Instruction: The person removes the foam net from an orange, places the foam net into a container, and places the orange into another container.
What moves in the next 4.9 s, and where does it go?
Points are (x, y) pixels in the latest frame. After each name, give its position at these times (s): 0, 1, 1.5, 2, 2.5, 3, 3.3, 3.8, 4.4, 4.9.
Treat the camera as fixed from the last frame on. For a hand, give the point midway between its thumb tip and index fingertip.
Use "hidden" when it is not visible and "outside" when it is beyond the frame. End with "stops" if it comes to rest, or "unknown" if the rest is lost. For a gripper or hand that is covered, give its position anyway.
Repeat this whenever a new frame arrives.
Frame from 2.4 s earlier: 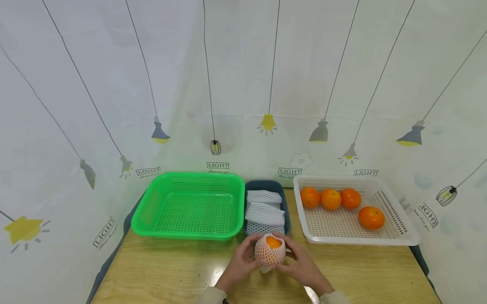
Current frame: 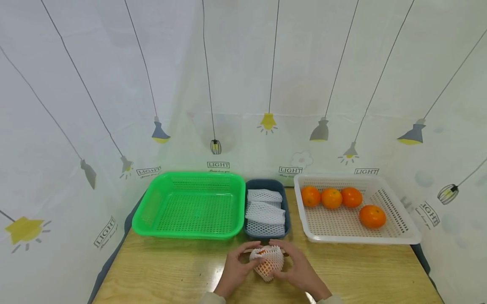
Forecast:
white foam net: (267, 261) (267, 264) (269, 264) (270, 260) (270, 259) (262, 247) (260, 226) (266, 188) (274, 180) (272, 194)
left hand: (262, 246) (265, 253) (268, 254) (268, 255) (266, 252) (260, 237) (258, 218) (261, 185) (266, 177) (267, 188)

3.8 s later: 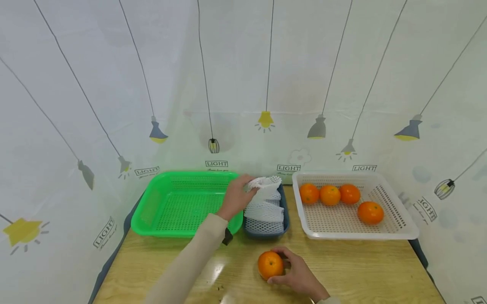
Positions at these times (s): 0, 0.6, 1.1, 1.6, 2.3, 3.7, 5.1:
orange: (270, 265) (270, 265) (271, 265) (271, 265) (283, 244) (328, 203) (325, 216)
white foam net: (265, 186) (272, 179) (271, 192) (270, 196) (269, 198) (264, 197) (264, 197)
left hand: (259, 184) (264, 175) (265, 186) (273, 200) (278, 192) (311, 231) (311, 231)
right hand: (269, 258) (269, 257) (269, 257) (269, 257) (282, 237) (325, 199) (323, 212)

